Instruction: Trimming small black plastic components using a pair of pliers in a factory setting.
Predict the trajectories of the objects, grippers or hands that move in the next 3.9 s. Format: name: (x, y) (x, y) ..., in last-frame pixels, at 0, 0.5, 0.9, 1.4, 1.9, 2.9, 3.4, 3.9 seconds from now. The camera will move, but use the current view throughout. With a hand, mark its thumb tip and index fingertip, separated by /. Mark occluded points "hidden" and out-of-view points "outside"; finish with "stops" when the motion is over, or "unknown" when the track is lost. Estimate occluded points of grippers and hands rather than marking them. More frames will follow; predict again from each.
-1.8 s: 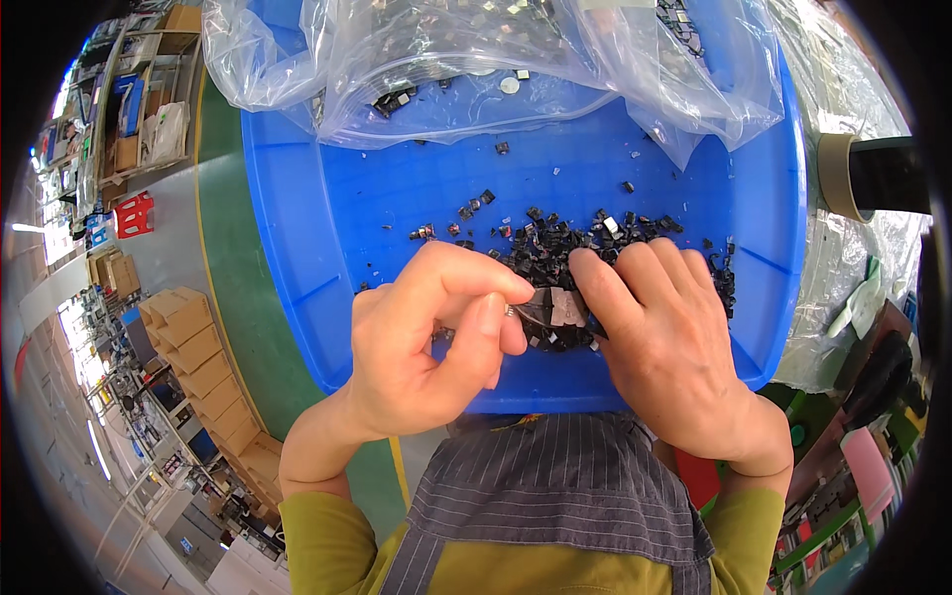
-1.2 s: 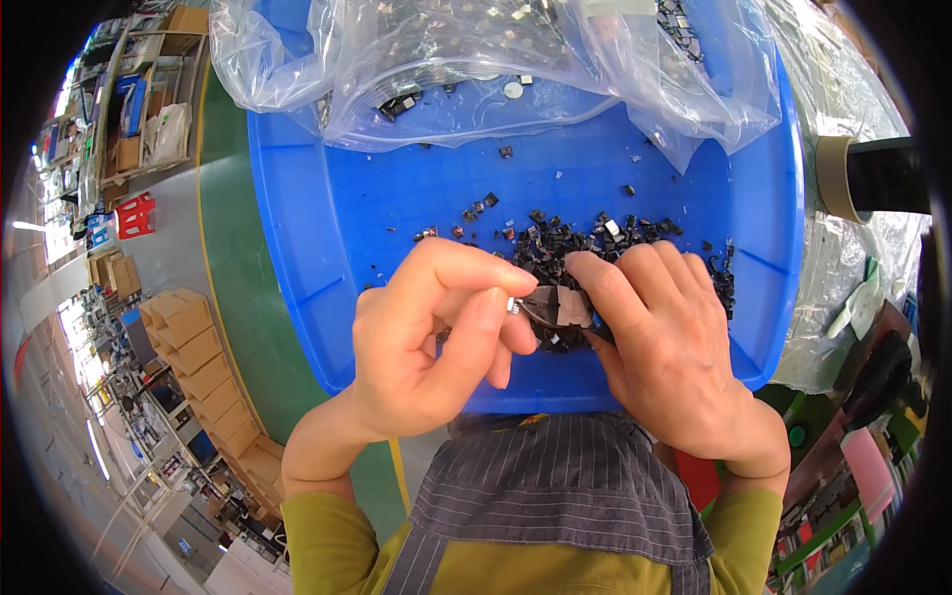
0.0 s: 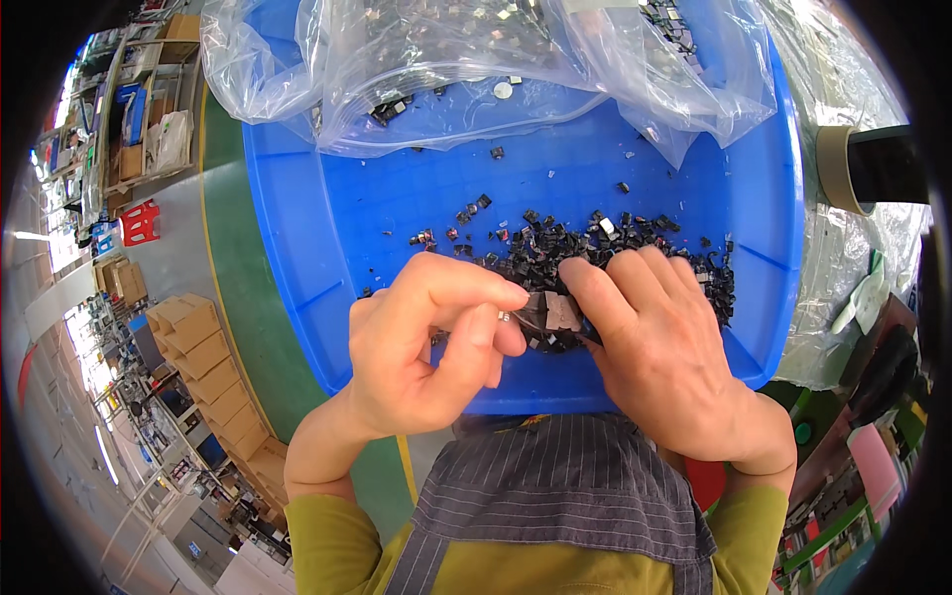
cutting pliers with dark handles: (576, 315) (583, 311) (589, 317) (588, 324) (590, 331) stops
small black and silver component: (504, 315) (502, 299) (514, 292) (524, 293) (524, 300) (522, 308) (526, 309) (530, 311)
left hand: (484, 307)/(508, 286) (476, 285)/(497, 265) (483, 301)/(495, 272) (493, 301)/(489, 279) (502, 307)/(488, 287) (494, 309)/(489, 291) unknown
right hand: (601, 318)/(582, 276) (590, 332)/(575, 278) (585, 336)/(570, 285) (554, 357)/(555, 315) (550, 367)/(561, 325) (550, 369)/(561, 326) (553, 364)/(569, 328) (553, 367)/(577, 330)

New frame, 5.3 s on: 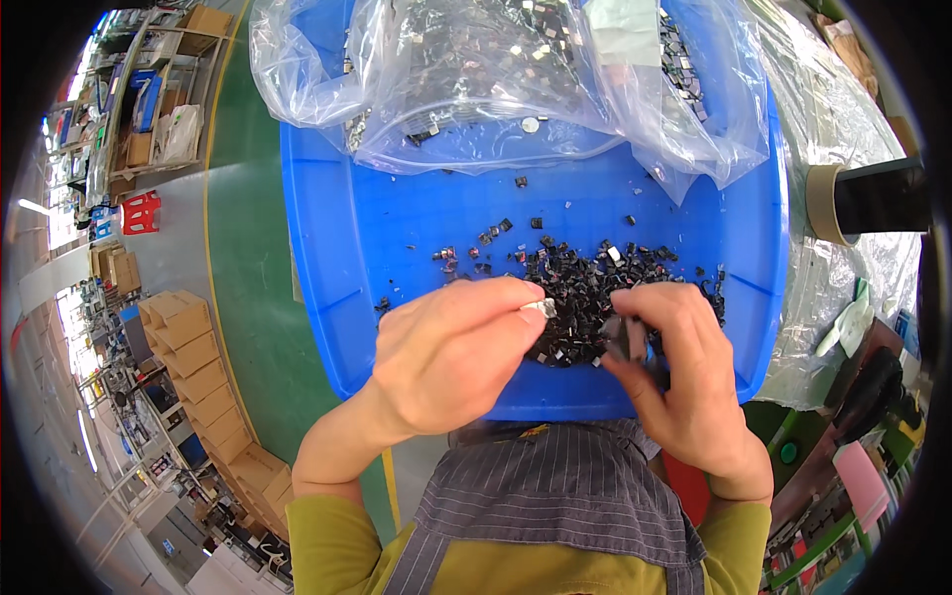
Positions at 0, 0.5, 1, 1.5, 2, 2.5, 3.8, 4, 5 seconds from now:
cutting pliers with dark handles: (635, 341) (649, 353) (640, 350) (625, 313) (640, 326) (645, 323) (637, 340) (640, 340) (614, 342)
small black component with green board: hidden hidden hidden (579, 288) (592, 313) (598, 307) (586, 317) (589, 318) (567, 313)
left hand: (522, 310)/(529, 306) (482, 190)/(516, 161) (468, 126)/(479, 94) (545, 300)/(554, 267) (572, 324)/(575, 289) (575, 316)/(581, 282) (558, 331)/(602, 294) (556, 335)/(600, 300) (541, 313)/(538, 282)
right hand: (625, 358)/(624, 297) (621, 365)/(630, 320) (617, 354)/(626, 322) (620, 335)/(609, 277) (600, 340)/(599, 281) (605, 336)/(606, 276) (598, 345)/(615, 326) (596, 349)/(613, 328) (594, 366)/(590, 337)

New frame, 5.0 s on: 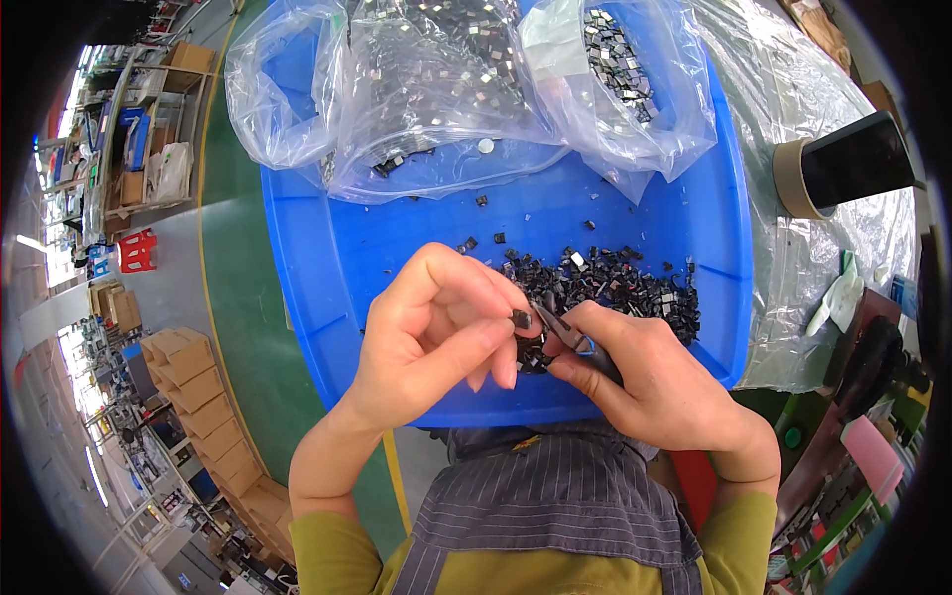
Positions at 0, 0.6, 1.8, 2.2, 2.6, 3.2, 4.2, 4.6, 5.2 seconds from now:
cutting pliers with dark handles: (582, 344) (574, 348) (582, 343) (578, 354) (577, 353) (588, 347) (591, 308) (584, 311) (578, 329)
small black component with green board: (521, 318) (525, 318) (533, 319) (528, 332) (524, 332) (537, 327) (510, 301) stops
left hand: (496, 321)/(489, 292) (503, 317)/(499, 304) (517, 311)/(523, 298) (510, 327)/(520, 319) (509, 331)/(517, 322) (502, 318)/(511, 288) (485, 296)/(510, 270) (480, 296)/(514, 278) (486, 303)/(511, 283)
right hand: (563, 368)/(557, 340) (549, 382)/(557, 346) (552, 377)/(573, 336) (551, 387)/(566, 349) (554, 384)/(580, 351) (551, 386)/(580, 348) (596, 330)/(576, 272) (605, 324)/(573, 254) (575, 346)/(559, 306)

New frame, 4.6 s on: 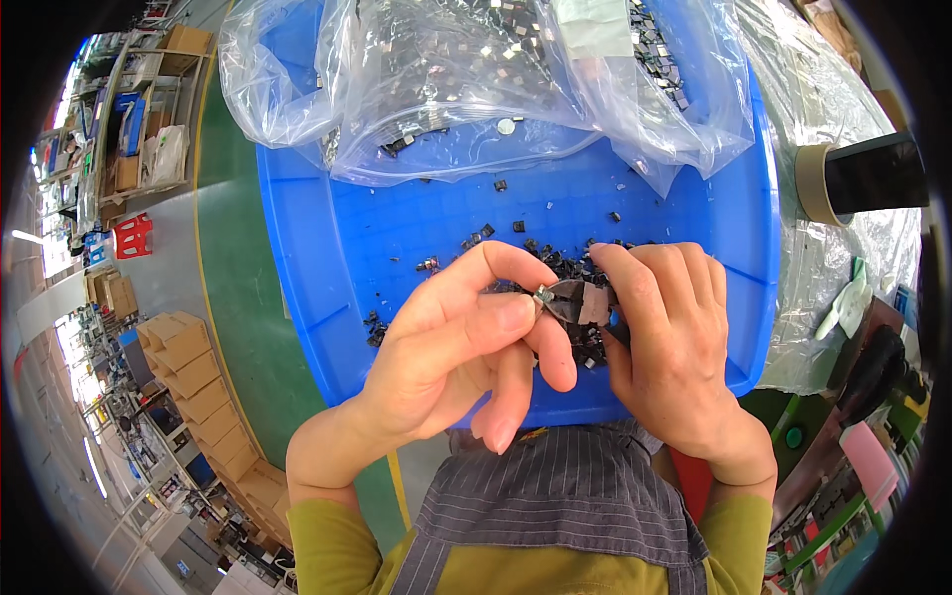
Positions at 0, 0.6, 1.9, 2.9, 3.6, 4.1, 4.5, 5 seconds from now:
cutting pliers with dark handles: (607, 308) (600, 326) (599, 310) (597, 315) (597, 318) (595, 337) (598, 355) (599, 359)
small black component with green board: (543, 296) (544, 303) (531, 306) (535, 306) (535, 308) (537, 319) (546, 336) (550, 337)
left hand: (505, 293)/(541, 274) (512, 301)/(538, 278) (522, 324)/(525, 269) (529, 327)/(527, 274) (526, 325)/(528, 274) (525, 331)/(536, 282) (528, 345)/(540, 267) (539, 348)/(568, 255)
right hand: (626, 321)/(601, 248) (595, 344)/(583, 302) (622, 326)/(602, 270) (609, 325)/(602, 297) (599, 331)/(598, 297) (590, 356)/(592, 320) (572, 382)/(562, 344) (571, 395)/(562, 355)

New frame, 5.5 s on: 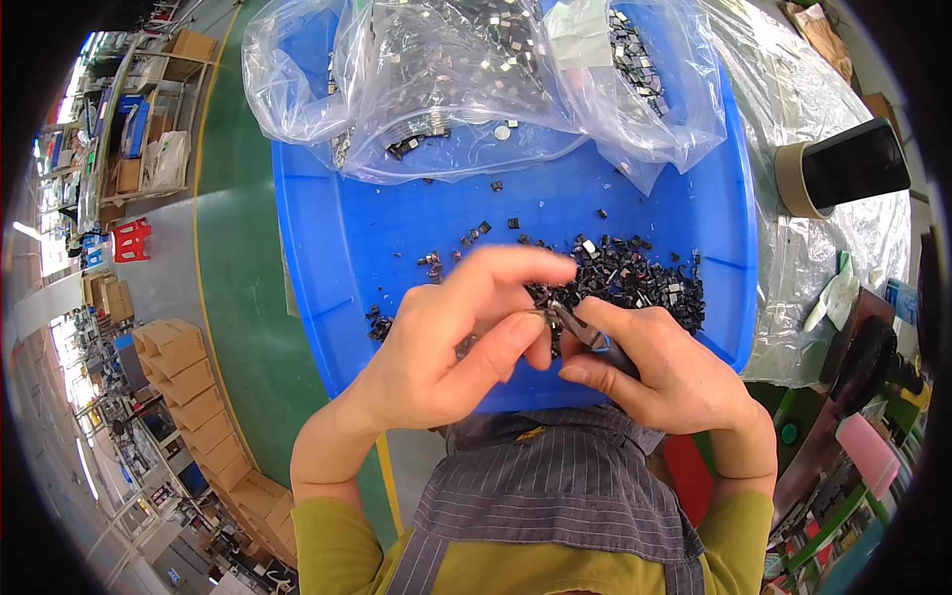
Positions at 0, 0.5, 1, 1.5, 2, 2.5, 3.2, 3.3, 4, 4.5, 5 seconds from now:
cutting pliers with dark handles: (598, 339) (599, 337) (647, 283) (599, 325) (587, 326) (628, 313) (586, 337) (590, 329) (599, 337) (602, 297) (620, 303)
small black component with green board: (549, 315) (547, 313) (503, 308) (543, 295) (556, 312) (523, 239) hidden hidden hidden hidden hidden
small black plastic component: hidden hidden hidden hidden hidden hidden hidden hidden (506, 222) (539, 273) (555, 283)
left hand: (532, 317)/(551, 260) (518, 315)/(531, 293) (460, 296)/(498, 264) (521, 304)/(530, 286) (536, 313)/(546, 304) (497, 253)/(509, 232) (441, 160)/(445, 149) (479, 128)/(482, 118) (499, 226)/(489, 218) (516, 287)/(534, 241) (537, 293)/(555, 238)
right hand: (569, 374)/(580, 349) (576, 366)/(586, 344) (613, 309)/(614, 293) (588, 348)/(591, 319) (570, 347)/(576, 304) (602, 334)/(608, 266) (606, 356)/(596, 314) (609, 349)/(603, 309) (601, 354)/(601, 315) (589, 319)/(585, 268) (588, 326)/(587, 271)

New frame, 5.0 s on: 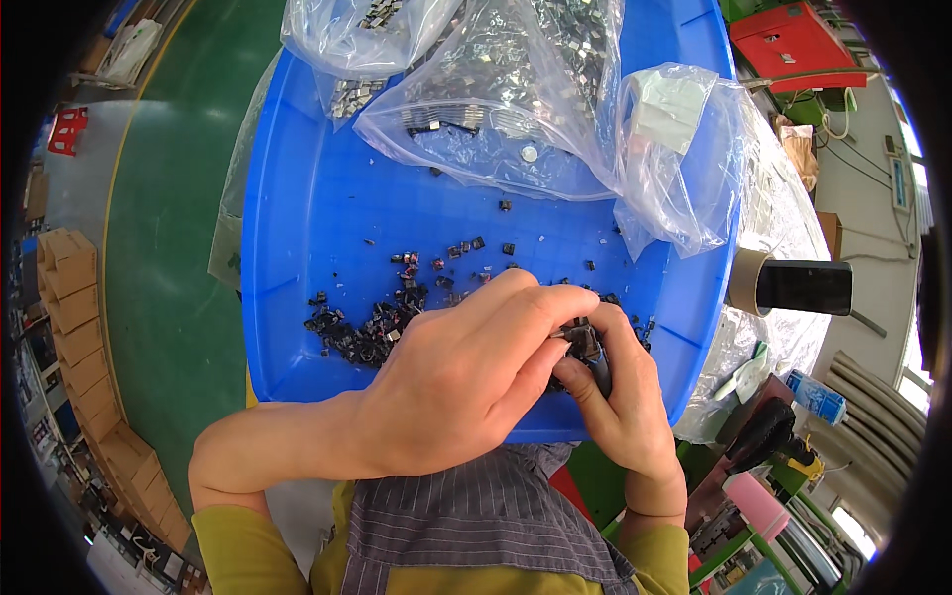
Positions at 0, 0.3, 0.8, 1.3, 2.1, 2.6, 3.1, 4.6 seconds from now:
cutting pliers with dark handles: (592, 354) (593, 353) (584, 350) (587, 352) (587, 357) (581, 366) (554, 375) (557, 370)
small black plastic component: (571, 333) (573, 334) (564, 330) (567, 333) (568, 335) (563, 344) (533, 348) (548, 335)
left hand: (544, 336)/(589, 293) (547, 338)/(591, 294) (538, 335)/(585, 299) (538, 335)/(586, 300) (546, 354)/(592, 315) (549, 361)/(578, 330) (523, 358)/(534, 307) (530, 334)/(530, 319)
right hand: (554, 368)/(568, 318) (555, 367)/(570, 317) (550, 370)/(566, 323) (550, 370)/(566, 322) (547, 367)/(565, 340) (539, 373)/(560, 350) (539, 394)/(541, 373) (534, 400)/(546, 369)

